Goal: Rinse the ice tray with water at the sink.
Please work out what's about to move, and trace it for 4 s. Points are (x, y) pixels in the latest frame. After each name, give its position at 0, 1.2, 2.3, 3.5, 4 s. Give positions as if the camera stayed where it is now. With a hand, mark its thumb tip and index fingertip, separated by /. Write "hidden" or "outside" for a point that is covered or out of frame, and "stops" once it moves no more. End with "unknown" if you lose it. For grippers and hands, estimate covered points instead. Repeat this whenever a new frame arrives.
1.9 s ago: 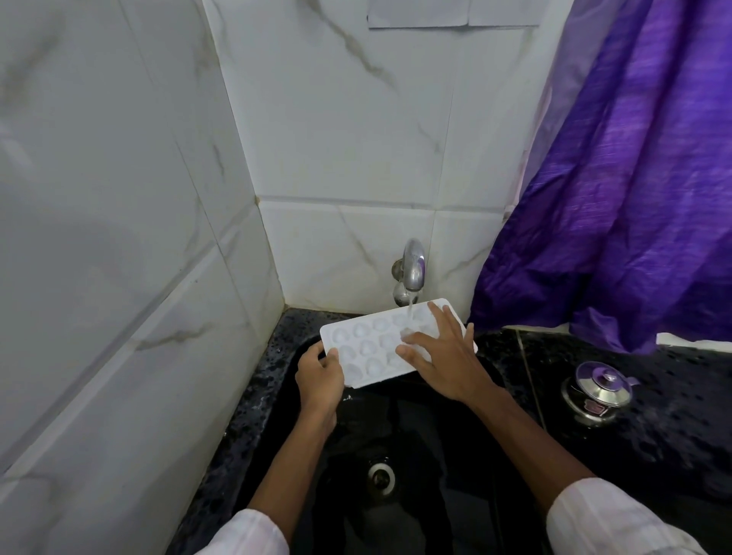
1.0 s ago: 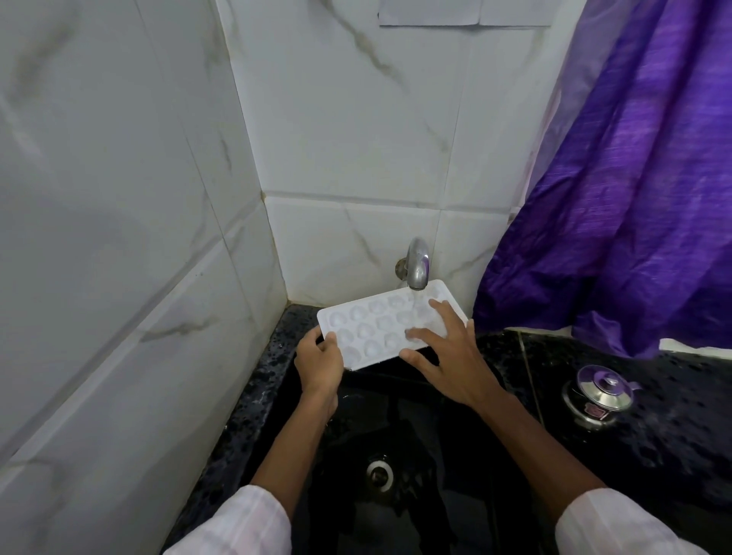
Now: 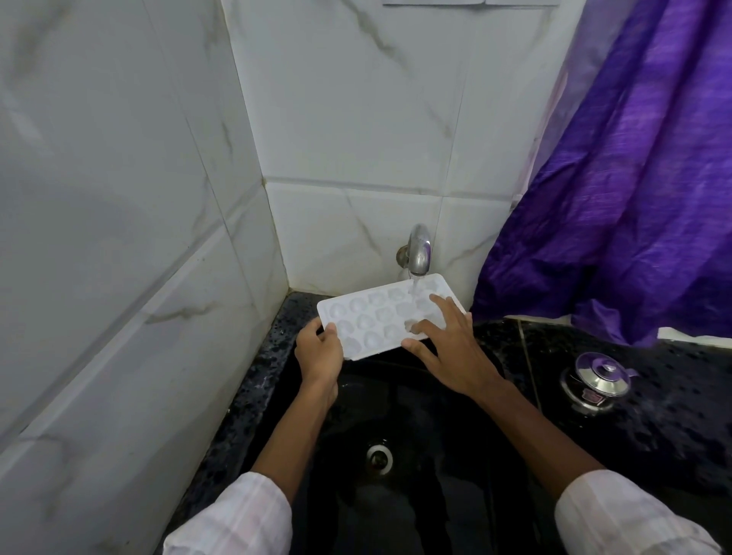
white ice tray: (391, 317) (401, 370) (403, 366) (397, 395) (379, 371)
left hand: (327, 324)/(335, 316) (332, 368)/(333, 364) (337, 389)/(324, 374) (330, 407)/(327, 388) (311, 385)/(307, 359)
right hand: (407, 342)/(411, 331) (456, 377)/(461, 373) (453, 408)/(461, 401) (458, 369)/(461, 362) (440, 351)/(440, 333)

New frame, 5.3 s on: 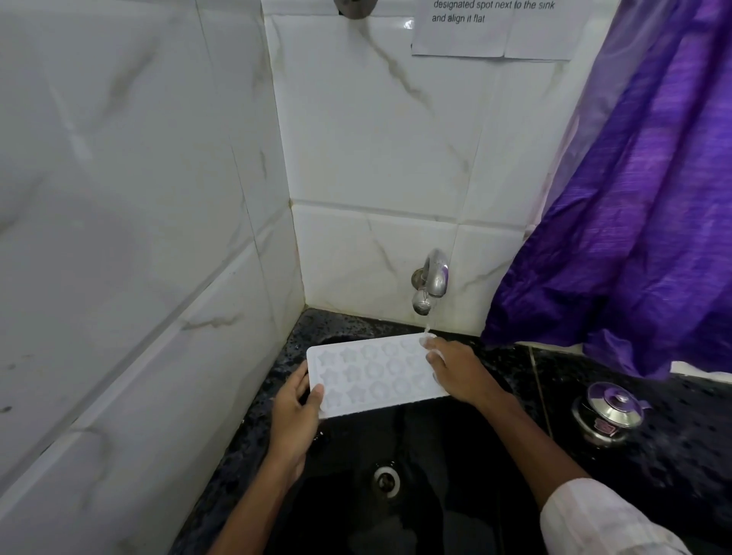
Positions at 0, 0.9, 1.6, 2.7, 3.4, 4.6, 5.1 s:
white ice tray: (380, 375) (375, 363) (369, 360) (368, 349) (371, 349) (399, 371) (394, 373)
left hand: (319, 388)/(310, 359) (316, 377)/(303, 353) (310, 376)/(302, 352) (309, 369)/(299, 347) (310, 370)/(300, 346) (337, 382)/(330, 353) (333, 385)/(327, 355)
right hand: (432, 350)/(424, 337) (434, 344)/(431, 333) (428, 343)/(418, 345) (416, 363)/(421, 344) (418, 375)/(426, 343) (433, 356)/(424, 342) (430, 356)/(424, 342)

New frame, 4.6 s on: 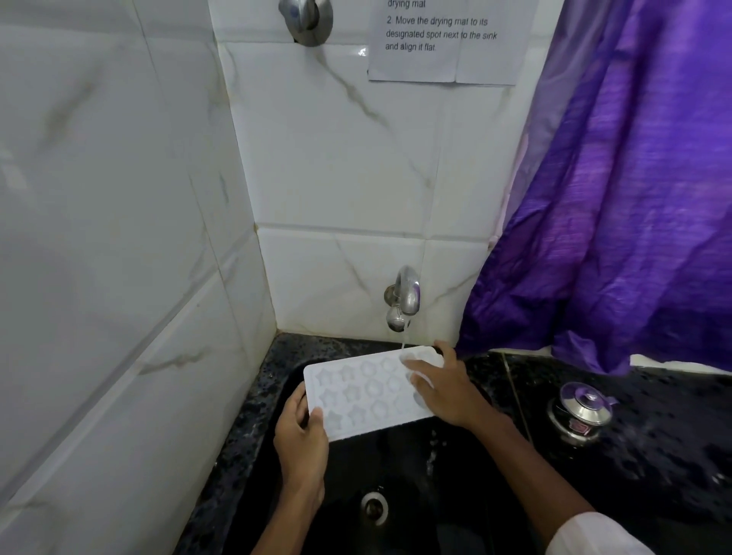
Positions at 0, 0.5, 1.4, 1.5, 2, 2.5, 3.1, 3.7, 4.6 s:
white ice tray: (379, 392) (374, 395) (369, 386) (370, 382) (374, 372) (370, 372) (360, 372) (358, 379) (399, 384)
left hand: (316, 411)/(307, 381) (312, 415)/(304, 383) (305, 407)/(298, 383) (306, 401)/(299, 378) (313, 380)/(305, 365) (309, 385)/(300, 367) (299, 392)/(288, 376) (300, 399)/(288, 381) (340, 400)/(328, 379)
right hand: (412, 374)/(402, 360) (409, 374)/(401, 360) (415, 373)/(412, 364) (414, 369)/(411, 361) (407, 362)/(399, 361) (415, 348)/(412, 339) (427, 339)/(416, 333) (416, 360)/(404, 352) (414, 367)/(401, 357)

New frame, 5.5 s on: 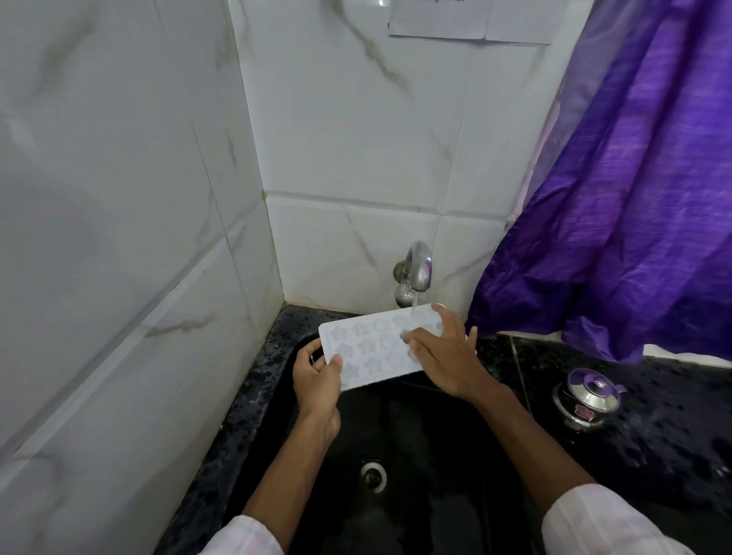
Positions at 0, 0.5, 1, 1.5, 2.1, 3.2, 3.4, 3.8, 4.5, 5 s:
white ice tray: (393, 346) (394, 347) (395, 349) (392, 362) (394, 371) (405, 377) (406, 384) (411, 364) (419, 362) (411, 370)
left hand: (337, 358)/(326, 341) (337, 361)/(325, 343) (339, 361)/(326, 344) (329, 371)/(318, 353) (331, 378)/(331, 365) (340, 373)/(342, 355) (343, 376)/(345, 364) (351, 364)/(356, 357) (356, 359)/(359, 349) (347, 368)/(351, 361)
right hand: (416, 337)/(404, 339) (414, 338)/(405, 340) (415, 339)/(405, 338) (450, 356)/(446, 349) (450, 381)/(456, 376) (467, 390)/(467, 383) (468, 396)/(465, 393) (460, 356)/(461, 345) (415, 341)/(402, 344) (466, 342)/(479, 335)

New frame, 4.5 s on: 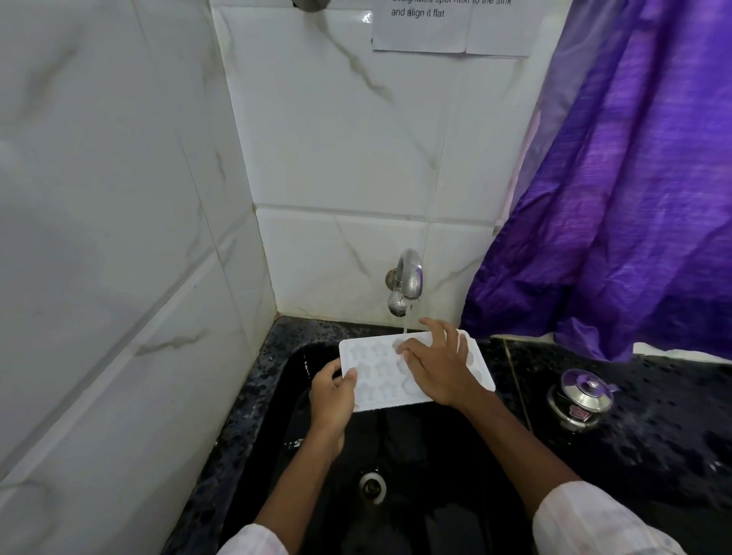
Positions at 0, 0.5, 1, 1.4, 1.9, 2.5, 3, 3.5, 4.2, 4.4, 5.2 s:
white ice tray: (414, 370) (406, 378) (423, 377) (424, 367) (401, 397) (398, 417) (402, 409) (399, 412) (406, 395) (404, 397) (405, 430)
left hand: (351, 369)/(354, 359) (342, 378)/(346, 370) (361, 376)/(365, 371) (365, 365)/(370, 364) (342, 392)/(346, 393) (337, 413)/(341, 413) (338, 409)/(341, 408) (334, 410)/(339, 408) (339, 404)/(340, 400) (337, 402)/(340, 395) (333, 412)/(328, 406)
right hand: (409, 349)/(396, 352) (459, 347)/(472, 340) (484, 359)/(482, 353) (488, 358)/(475, 357) (459, 389)/(457, 387) (403, 294)/(404, 305) (401, 298)/(395, 299) (460, 393)/(455, 384) (472, 408)/(474, 402) (469, 410)/(472, 406) (472, 442)/(470, 426)

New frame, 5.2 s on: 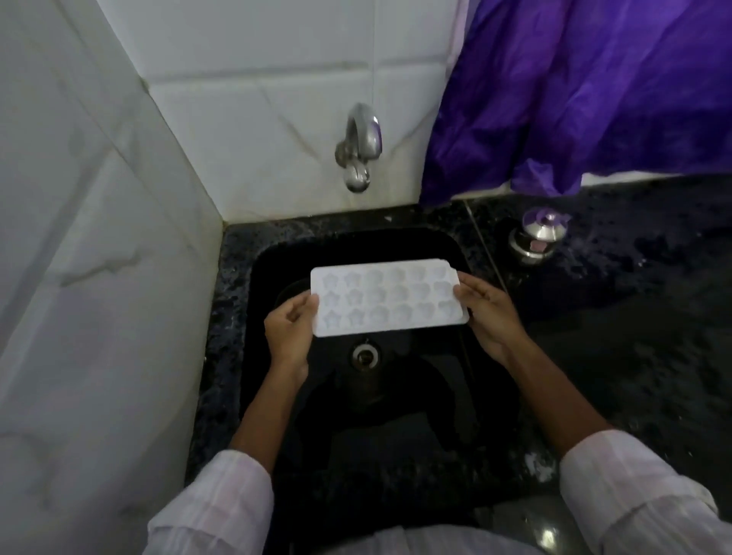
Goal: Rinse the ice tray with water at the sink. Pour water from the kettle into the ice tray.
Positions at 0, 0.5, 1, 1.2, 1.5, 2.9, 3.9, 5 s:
white ice tray: (388, 298) (414, 310) (484, 314) (514, 316) (546, 319) (587, 326) stops
small steel kettle: (539, 235) (539, 235) (539, 235) (539, 235) (539, 235) (539, 235) (558, 238) (647, 289)
left hand: (315, 299)/(308, 296) (342, 312)/(340, 305) (414, 318)/(412, 310) (444, 323)/(440, 311) (477, 325)/(479, 316) (519, 299)/(521, 294) (499, 324)/(506, 317) (519, 333)/(520, 324)
right hand: (452, 291)/(447, 279) (482, 307)/(480, 291) (560, 307)/(549, 293) (590, 307)/(579, 294) (623, 310)/(612, 295) (585, 214)/(578, 204) (576, 213)/(602, 231) (658, 263)/(699, 274)

